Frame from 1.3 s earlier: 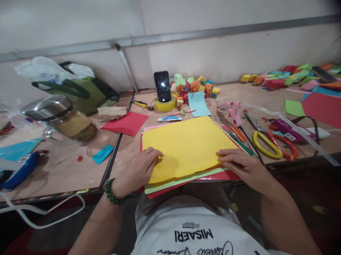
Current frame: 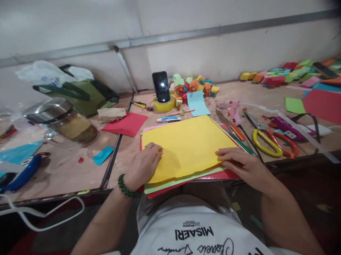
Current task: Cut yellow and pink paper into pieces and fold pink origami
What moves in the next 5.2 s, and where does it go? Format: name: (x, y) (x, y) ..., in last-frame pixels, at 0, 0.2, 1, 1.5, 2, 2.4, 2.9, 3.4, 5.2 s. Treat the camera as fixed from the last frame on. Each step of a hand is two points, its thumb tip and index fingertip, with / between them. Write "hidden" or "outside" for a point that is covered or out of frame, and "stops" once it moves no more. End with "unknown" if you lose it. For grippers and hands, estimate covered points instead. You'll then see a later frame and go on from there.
left hand: (161, 154)/(163, 155) (163, 154)/(163, 159) (158, 152)/(161, 156) (163, 155)/(163, 159) (161, 154)/(163, 156) (164, 156)/(164, 162) (161, 158)/(165, 162) (166, 157)/(168, 161) (119, 186)/(112, 166)

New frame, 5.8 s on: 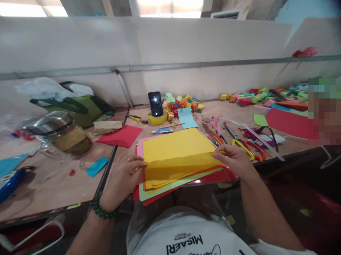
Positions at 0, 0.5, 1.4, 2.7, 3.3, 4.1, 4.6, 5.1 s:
yellow paper sheet: (180, 151) (175, 156) (178, 155) (173, 144) (174, 145) (177, 145) (177, 145) (175, 144)
left hand: (141, 165)/(146, 164) (167, 187)/(177, 188) (152, 170)/(149, 180) (158, 138)/(157, 138) (156, 138)/(155, 137) (153, 136)/(152, 139) (152, 135)/(148, 137) (153, 135)/(148, 137)
right hand: (211, 154)/(214, 157) (203, 180)/(189, 169) (203, 156)/(210, 162) (187, 132)/(186, 131) (190, 126)/(189, 129) stops

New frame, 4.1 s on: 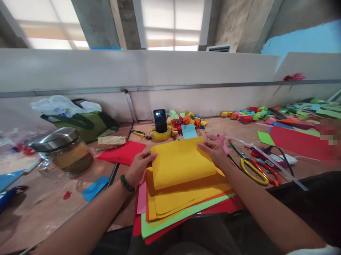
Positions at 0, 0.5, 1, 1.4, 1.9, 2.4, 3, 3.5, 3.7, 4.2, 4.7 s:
yellow paper sheet: (182, 163) (183, 162) (181, 162) (179, 163) (183, 162) (181, 164) (180, 168) (178, 169) (179, 169) (180, 166) (182, 170)
left hand: (160, 154)/(158, 156) (159, 153)/(154, 155) (160, 154)/(154, 155) (158, 153)/(154, 155) (157, 154)/(153, 155) (158, 155)/(154, 157) (157, 163)/(155, 164) (156, 165)/(158, 160) (160, 166)/(165, 163) (178, 168)/(175, 164) (185, 177)/(180, 164)
right hand: (198, 145)/(197, 147) (199, 145)/(198, 147) (199, 145)/(198, 147) (201, 144)/(201, 146) (201, 144)/(201, 148) (199, 143)/(201, 148) (194, 154)/(197, 157) (194, 158)/(194, 156) (194, 158)/(192, 149) (193, 158)/(192, 147) (198, 156)/(190, 153)

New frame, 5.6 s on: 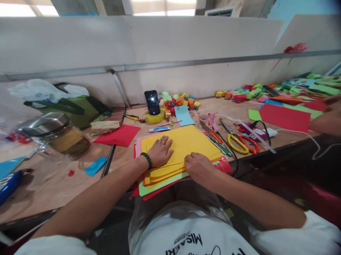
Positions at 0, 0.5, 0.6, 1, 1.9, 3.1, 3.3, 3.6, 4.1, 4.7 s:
yellow paper sheet: (178, 146) (175, 144) (175, 144) (172, 145) (170, 148) (167, 143) (169, 142) (170, 143) (168, 144) (170, 146)
left hand: (172, 150)/(172, 142) (179, 160)/(183, 154) (183, 174)/(183, 164) (157, 187)/(160, 169) (153, 151)/(149, 137) (152, 134)/(151, 134) (153, 135)/(152, 133) (153, 136)/(152, 133) (153, 136)/(152, 135) (153, 143)/(154, 133)
right hand: (190, 166)/(188, 165) (197, 165)/(193, 164) (197, 165)/(192, 163) (198, 166)/(193, 165) (187, 144)/(188, 131) (186, 128)/(187, 118) (187, 127)/(188, 117) (187, 127)/(189, 118) (187, 129)/(188, 119) (187, 137)/(183, 126)

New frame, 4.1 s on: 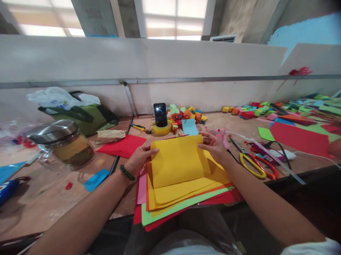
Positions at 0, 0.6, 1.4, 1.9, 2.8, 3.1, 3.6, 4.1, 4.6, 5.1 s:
yellow paper sheet: (177, 161) (178, 163) (178, 162) (179, 163) (184, 161) (182, 163) stops
left hand: (162, 151)/(160, 149) (160, 157)/(162, 147) (187, 171)/(188, 171) (184, 176)/(187, 175) (180, 175)/(191, 171) (167, 185)/(178, 186) (143, 197)/(160, 188) (145, 198)/(160, 188) (161, 229)/(162, 179) (162, 211)/(162, 186)
right hand: (198, 145)/(198, 134) (196, 153)/(192, 141) (196, 153)/(191, 140) (198, 156)/(189, 153) (208, 186)/(204, 188) (211, 186)/(203, 188) (217, 187)/(207, 188) (237, 186)/(228, 186) (200, 211)/(198, 185) (202, 199)/(201, 178)

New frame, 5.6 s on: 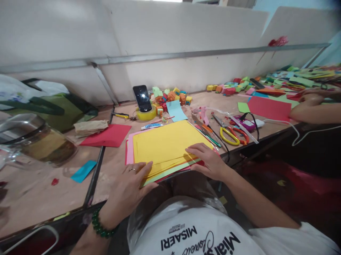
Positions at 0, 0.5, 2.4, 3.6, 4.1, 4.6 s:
yellow paper sheet: (163, 142) (163, 142) (165, 145) (170, 145) stops
green craft knife: (211, 140) (211, 140) (219, 138) (222, 154) (220, 155) (219, 158)
left hand: (154, 178)/(151, 162) (170, 183)/(166, 161) (170, 140)/(164, 138) (184, 152)/(186, 141) stops
right hand: (186, 165)/(183, 149) (177, 170)/(174, 158) (222, 143)/(220, 142) (220, 155)/(217, 155) (219, 157)/(217, 156) (215, 159)/(213, 158)

